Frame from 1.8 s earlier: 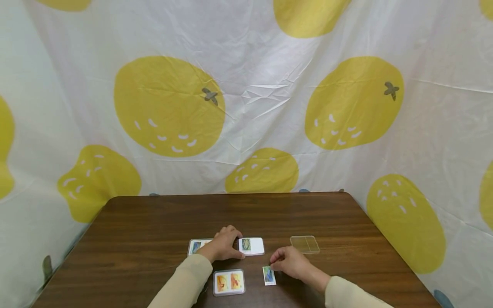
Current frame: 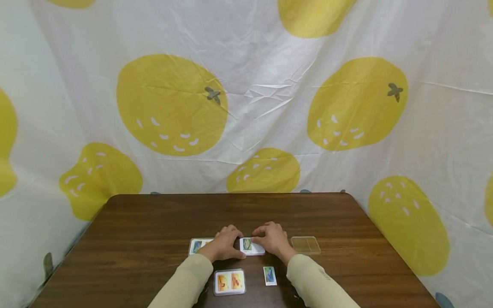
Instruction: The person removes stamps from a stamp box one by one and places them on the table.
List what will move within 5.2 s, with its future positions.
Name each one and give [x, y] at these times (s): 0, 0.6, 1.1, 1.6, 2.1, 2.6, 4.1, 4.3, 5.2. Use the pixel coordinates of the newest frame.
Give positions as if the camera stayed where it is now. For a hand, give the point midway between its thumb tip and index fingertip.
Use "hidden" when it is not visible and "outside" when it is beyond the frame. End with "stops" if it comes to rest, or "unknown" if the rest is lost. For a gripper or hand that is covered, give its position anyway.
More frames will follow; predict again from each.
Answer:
olive-green postage stamp: [247, 246] [247, 245] [247, 244] [248, 243] [248, 242] [247, 242] [253, 262] [253, 264] [255, 275]
right hand: [254, 233] [253, 235] [252, 234] [254, 234] [254, 233] [253, 232] [259, 249] [259, 252] [261, 262]

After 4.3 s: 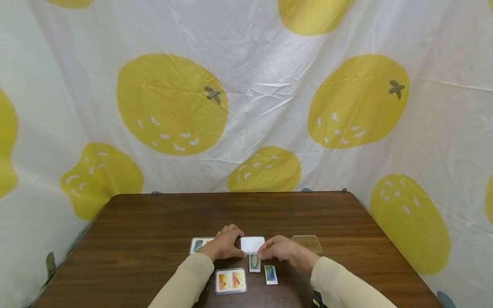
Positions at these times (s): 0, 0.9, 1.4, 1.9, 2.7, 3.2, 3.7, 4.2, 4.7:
olive-green postage stamp: [255, 263] [257, 274] stops
right hand: [261, 250] [262, 261] [261, 261] [261, 258] [276, 242] [306, 232] [311, 233] [310, 241] [309, 243]

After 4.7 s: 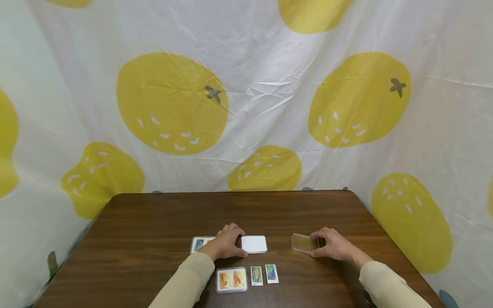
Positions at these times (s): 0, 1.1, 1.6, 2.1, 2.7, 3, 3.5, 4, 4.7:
clear plastic box lid: [305, 244] [269, 237] [255, 238] [253, 240] [254, 242] stops
right hand: [309, 241] [275, 233] [264, 235] [262, 235] [262, 237] stops

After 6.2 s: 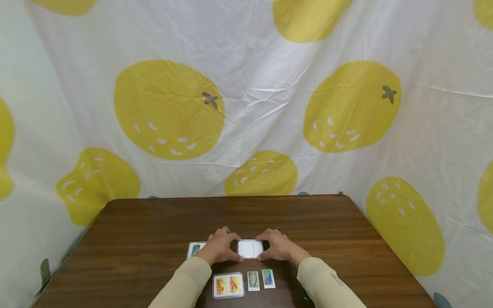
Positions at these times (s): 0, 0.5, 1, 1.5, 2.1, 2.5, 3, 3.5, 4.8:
left hand: [245, 245] [244, 244] [238, 235] [226, 232] [211, 236] [204, 240] [201, 245] stops
right hand: [258, 244] [259, 243] [257, 238] [251, 235] [240, 236] [233, 238] [227, 239] [221, 244] [215, 245]

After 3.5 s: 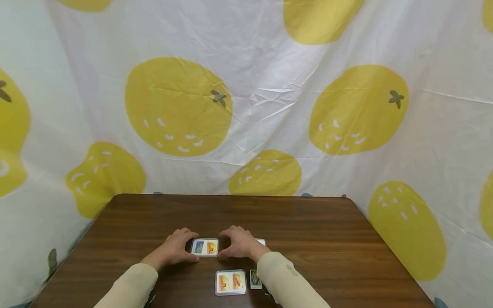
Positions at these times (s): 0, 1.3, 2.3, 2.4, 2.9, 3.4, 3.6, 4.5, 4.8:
clear plastic box lid: [205, 247] [202, 241] [203, 241] [203, 241] [203, 242] [202, 242] [202, 242] [199, 240] [195, 238]

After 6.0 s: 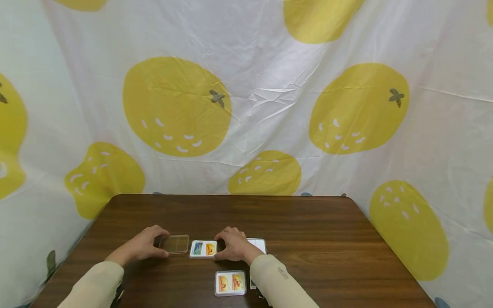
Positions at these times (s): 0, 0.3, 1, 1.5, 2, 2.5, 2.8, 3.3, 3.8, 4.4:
clear plastic box lid: [174, 245] [169, 246] [166, 247] stops
left hand: [177, 240] [172, 241] [168, 241] [173, 236] [183, 233] [195, 232] [200, 234] [203, 235] stops

